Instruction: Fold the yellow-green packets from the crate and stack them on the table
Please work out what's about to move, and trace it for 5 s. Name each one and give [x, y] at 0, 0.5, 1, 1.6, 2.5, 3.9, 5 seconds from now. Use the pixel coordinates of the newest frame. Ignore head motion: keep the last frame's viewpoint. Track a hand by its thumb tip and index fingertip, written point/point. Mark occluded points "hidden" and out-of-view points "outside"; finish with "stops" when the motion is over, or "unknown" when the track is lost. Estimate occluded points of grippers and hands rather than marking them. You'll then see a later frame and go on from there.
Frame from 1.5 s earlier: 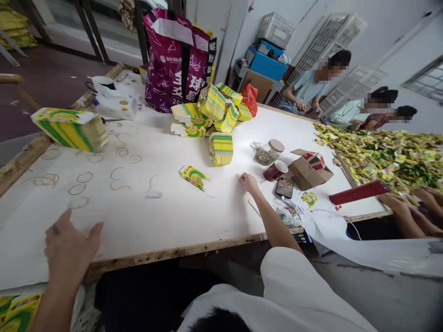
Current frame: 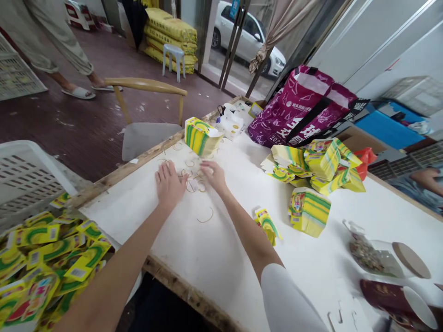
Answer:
stack of flat yellow-green packets: [203, 137] [202, 137] [202, 136] [229, 131] [265, 247] [227, 265] [206, 260]
loose rubber bands: [193, 179] [194, 179] [194, 177] [193, 177] hidden [181, 168] [181, 168]
left hand: [186, 174]/[170, 162] [185, 175]/[171, 163] [185, 175]/[172, 164] [188, 174]/[171, 161] [191, 168]/[195, 157] [208, 240]/[200, 218] [196, 240]/[185, 212]

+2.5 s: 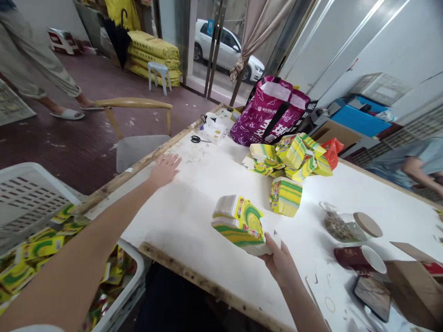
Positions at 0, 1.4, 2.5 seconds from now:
stack of flat yellow-green packets: [241, 224] [213, 243] [195, 239]
left hand: [180, 172]/[183, 163] [197, 226]/[190, 212] [186, 226]/[176, 207]
right hand: [264, 233]/[261, 226] [231, 233]/[230, 231] [206, 238]/[211, 232]

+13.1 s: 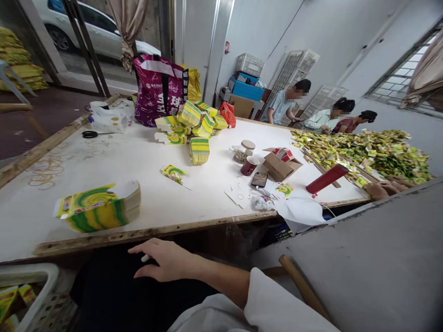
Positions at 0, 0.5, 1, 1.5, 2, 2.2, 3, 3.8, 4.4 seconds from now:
stack of flat yellow-green packets: [99, 208] [99, 208] [103, 212] [119, 218] stops
yellow-green packet: hidden hidden hidden hidden [127, 195] [124, 196] outside [65, 307] [115, 311]
right hand: [131, 280]/[127, 252] [154, 209]/[169, 194] [133, 197]/[136, 193] [170, 189]/[178, 180] [135, 197]/[144, 194] [136, 199]/[141, 193] outside/[108, 309] [107, 289]/[98, 294] [96, 310]/[97, 277]

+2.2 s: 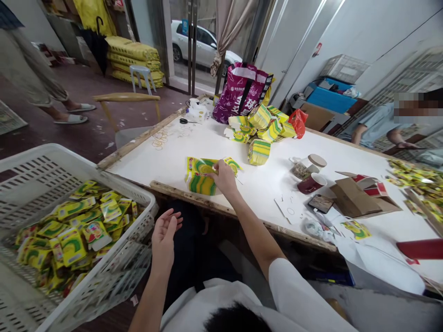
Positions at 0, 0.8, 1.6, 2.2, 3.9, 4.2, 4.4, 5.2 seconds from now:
yellow-green packet: [203, 167] [163, 230] [170, 217] [187, 237] hidden hidden hidden hidden
yellow-green packet: hidden hidden hidden hidden [202, 169] [202, 165] [169, 199] [168, 221]
left hand: [174, 217]/[172, 210] [163, 224]/[166, 209] unknown
right hand: [209, 172]/[213, 169] [171, 238]/[186, 233] [188, 221]/[183, 221] [183, 228]/[181, 211] [213, 174]/[215, 169] [213, 174]/[214, 169] [190, 205]/[191, 197] [184, 223]/[182, 225]

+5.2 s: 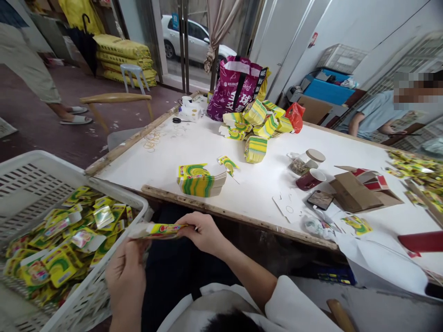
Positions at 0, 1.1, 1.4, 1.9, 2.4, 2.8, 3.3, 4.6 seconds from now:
yellow-green packet: [156, 231] [170, 237] [168, 248] [81, 229] hidden hidden hidden hidden
yellow-green packet: hidden hidden hidden [194, 171] [193, 171] [133, 252] [153, 248] [175, 251]
right hand: [174, 232]/[172, 233] [177, 238]/[162, 223] [178, 256]/[169, 248] [198, 178]/[201, 172] [200, 179]/[203, 175] [153, 271]/[162, 254] [165, 252]/[165, 244] [170, 241]/[162, 228]

